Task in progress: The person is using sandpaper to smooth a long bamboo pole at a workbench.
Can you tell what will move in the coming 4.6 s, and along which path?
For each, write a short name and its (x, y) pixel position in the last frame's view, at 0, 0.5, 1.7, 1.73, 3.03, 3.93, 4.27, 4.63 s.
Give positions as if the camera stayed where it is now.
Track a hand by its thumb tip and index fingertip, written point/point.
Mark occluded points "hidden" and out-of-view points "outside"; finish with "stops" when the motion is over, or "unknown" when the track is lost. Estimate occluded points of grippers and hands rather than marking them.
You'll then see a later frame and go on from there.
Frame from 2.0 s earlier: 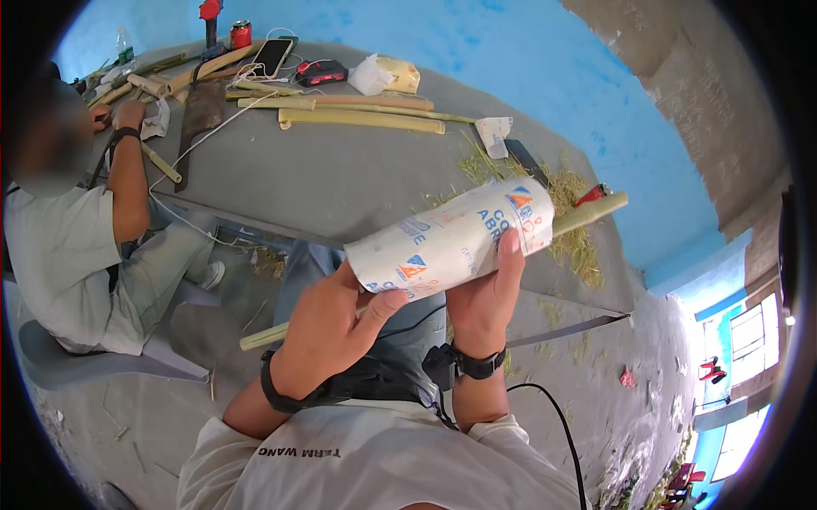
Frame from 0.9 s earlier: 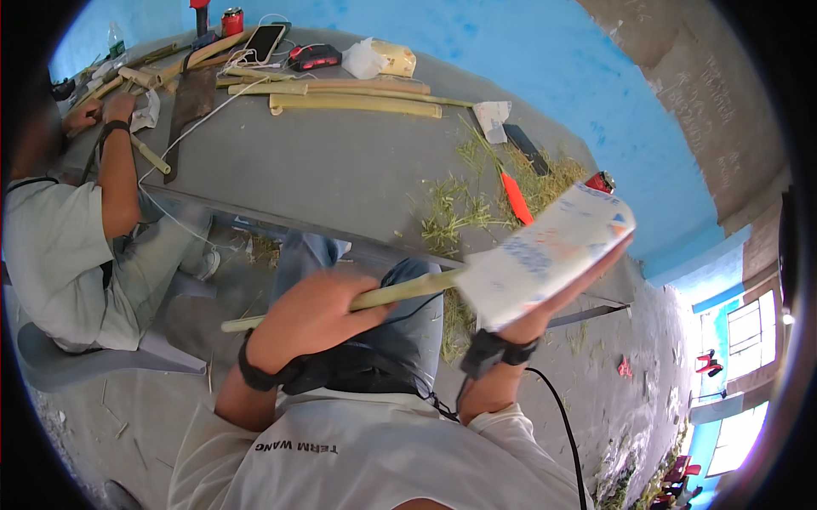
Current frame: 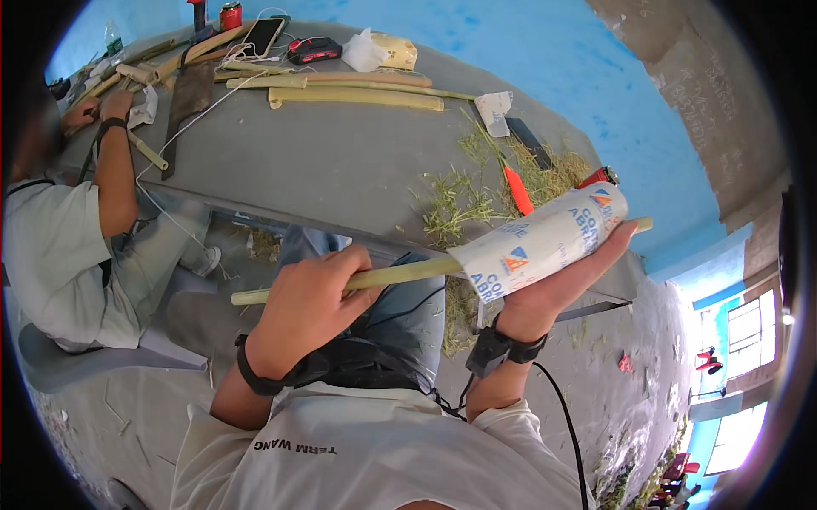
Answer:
long green bamboo pole: (431, 268) (412, 287) (609, 235) (609, 235) (564, 212) (443, 283) (409, 295) (523, 201)
white printed sandpaper sheet: (543, 240) (525, 245) (490, 256) (489, 258) (445, 245) (560, 233) (518, 227) (457, 243)
left hand: (376, 295)/(359, 276) (399, 310)/(375, 304) (402, 304)/(396, 286) (401, 303)/(393, 287) (386, 308)/(387, 287) (353, 320)/(320, 322) (369, 318)/(336, 322) (383, 314)/(380, 297)
right hand: (633, 228)/(592, 189) (601, 229)/(565, 205) (593, 234)/(560, 209) (598, 229)/(564, 205) (496, 234)/(449, 202) (612, 222)/(585, 195) (574, 212)/(543, 187) (483, 215)/(450, 206)

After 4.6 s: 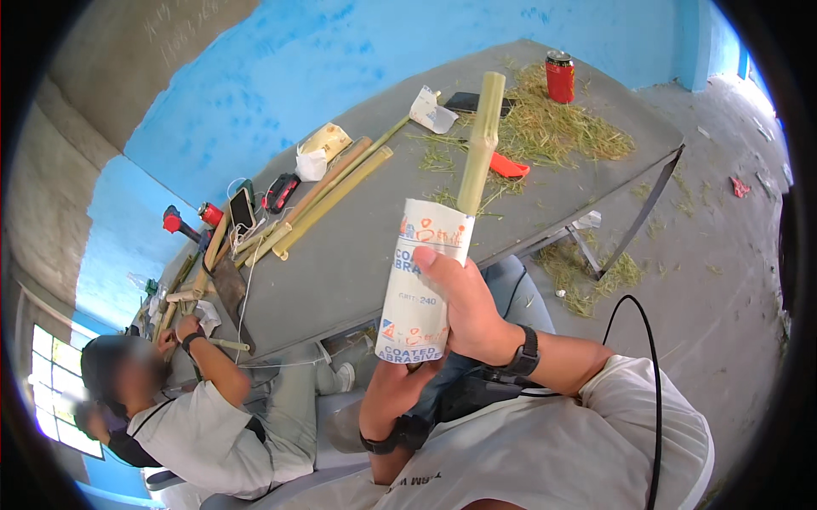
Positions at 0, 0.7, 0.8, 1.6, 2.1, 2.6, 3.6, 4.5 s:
long green bamboo pole: (472, 185) (437, 334) (442, 334) (446, 310) (461, 308) (452, 332) (477, 301) (467, 323)
white printed sandpaper sheet: (424, 280) (474, 218) (483, 225) (517, 190) (518, 190) (514, 219) (564, 174) (573, 179)
left hand: (442, 352)/(436, 339) (414, 398)/(401, 408) (419, 395)/(407, 406) (399, 362)/(384, 367) (404, 373)/(400, 385) (401, 375)/(404, 405) (401, 392)/(397, 389) (416, 388)/(413, 380)
right hand: (419, 248)/(403, 255) (505, 152)/(472, 158) (503, 169)/(469, 173) (548, 131)/(509, 130) (543, 132)/(509, 139) (545, 158)/(508, 158) (583, 124)/(554, 124) (591, 122)/(563, 116)

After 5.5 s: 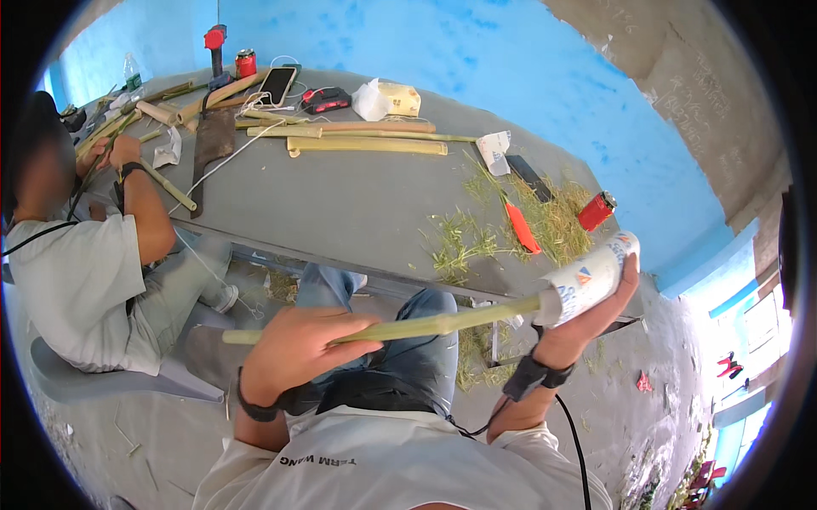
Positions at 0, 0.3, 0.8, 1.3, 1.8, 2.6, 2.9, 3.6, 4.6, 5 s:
long green bamboo pole: (460, 320) (463, 312) (461, 324) (472, 319) (471, 336) (473, 321) (466, 315) (467, 335) (466, 333) (452, 347)
white printed sandpaper sheet: (587, 278) (579, 273) (605, 281) (580, 283) (611, 288) (607, 273) (558, 272) (614, 286) (563, 290) (561, 296)
left hand: (377, 355)/(381, 329) (373, 343)/(383, 309) (308, 311)/(304, 329) (328, 302)/(321, 335) (303, 320)/(292, 352) (309, 316)/(300, 353) (321, 317)/(309, 352) (275, 318)/(265, 351) (285, 335)/(274, 365) (257, 345)/(252, 373)
right hand: (630, 257)/(608, 242) (627, 249)/(606, 233) (644, 263)/(625, 251) (622, 271)/(606, 248) (654, 268)/(637, 252) (640, 260)/(626, 235) (613, 257)/(599, 237) (636, 262)/(622, 250) (605, 271)/(591, 253) (611, 284)/(595, 262)

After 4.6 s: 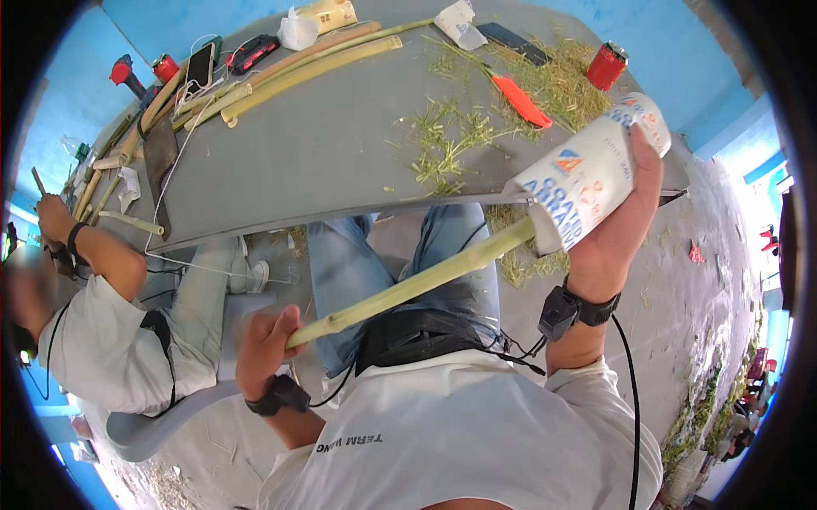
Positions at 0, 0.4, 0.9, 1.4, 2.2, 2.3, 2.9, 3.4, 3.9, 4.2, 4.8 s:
long green bamboo pole: (472, 258) (461, 278) (482, 333) (491, 322) (467, 337) (462, 325) (412, 278) (471, 289) (473, 286) (469, 277) (465, 272)
white printed sandpaper sheet: (591, 173) (590, 179) (667, 228) (639, 239) (605, 240) (604, 233) (562, 245) (573, 220) (570, 201) (569, 186) (553, 190)
left hand: (289, 310)/(294, 342) (271, 328)/(280, 356) (279, 339)/(284, 364) (278, 337)/(282, 363) (284, 339)/(286, 364) (279, 338)/(283, 364) (264, 330)/(275, 355) (294, 325)/(302, 352) (293, 329)/(300, 356) stops
right hand: (642, 141)/(615, 116) (652, 157)/(623, 128) (705, 226)/(691, 187) (693, 235)/(680, 210) (657, 212)/(638, 197) (656, 213)/(639, 196) (625, 228)/(608, 190) (631, 207)/(583, 185) (624, 203)/(600, 184) (614, 204)/(591, 184) (599, 204)/(581, 191)

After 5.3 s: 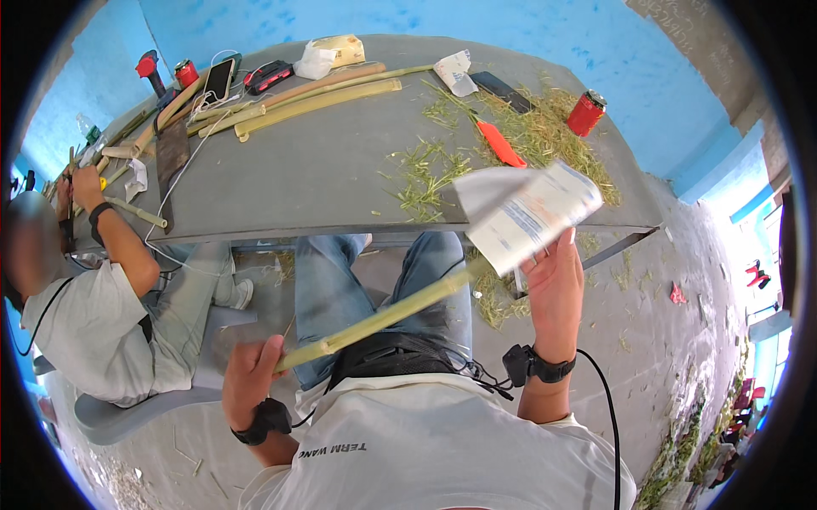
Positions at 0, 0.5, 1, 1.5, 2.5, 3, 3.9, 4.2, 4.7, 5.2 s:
long green bamboo pole: (440, 289) (459, 296) (461, 295) (452, 297) (427, 287) (416, 293) (423, 281) (407, 291) (413, 289) (398, 298)
white printed sandpaper sheet: (530, 214) (565, 206) (573, 256) (608, 243) (598, 229) (594, 226) (581, 235) (510, 254) (553, 236) (505, 251)
left hand: (277, 338)/(281, 366) (300, 336)/(302, 366) (319, 331)/(318, 364) (294, 334)/(297, 357) (283, 320)/(288, 351) (282, 322)/(284, 351) (302, 316)/(298, 337) (396, 330)/(365, 324) (389, 345)/(366, 329) (384, 333)/(368, 321)
right hand: (572, 232)/(546, 216) (590, 223)/(569, 200) (590, 212)/(577, 238) (610, 200)/(600, 229) (599, 184)/(593, 210) (603, 187)/(591, 215) (580, 180)/(576, 218) (512, 189)/(502, 232) (560, 171)/(550, 212) (497, 185)/(493, 233)

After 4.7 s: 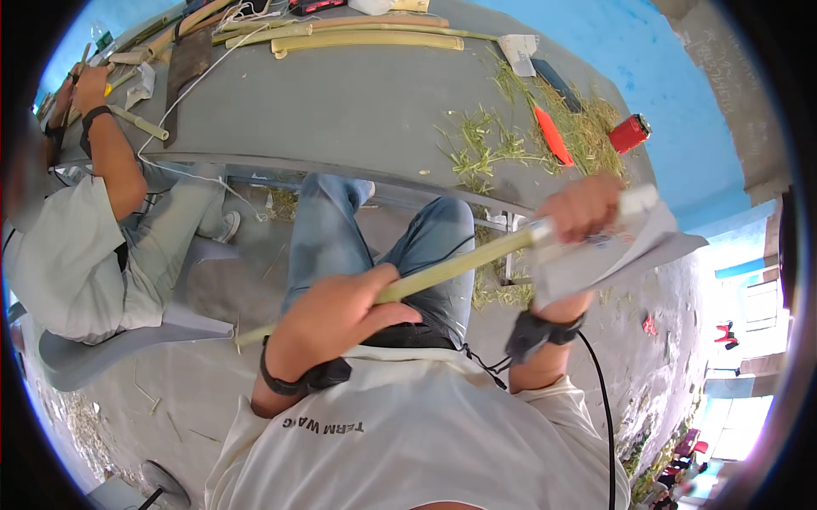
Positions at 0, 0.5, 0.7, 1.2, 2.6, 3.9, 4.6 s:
long green bamboo pole: (460, 264) (440, 270) (424, 290) (442, 262) (424, 276) (441, 267) (430, 231)
white printed sandpaper sheet: (606, 245) (568, 248) (524, 270) (582, 251) (540, 270) (571, 250) (577, 226)
left hand: (414, 318)/(387, 296) (406, 303)/(391, 286) (428, 294)/(414, 283) (395, 292)/(380, 289) (403, 301)/(387, 301) (424, 282)/(391, 291) (417, 256)/(378, 266)
right hand: (627, 187)/(612, 223) (573, 181)/(563, 228) (543, 188)/(524, 248) (589, 194)/(578, 236) (563, 196)/(552, 250) (585, 170)/(556, 231) (593, 159)/(555, 216)

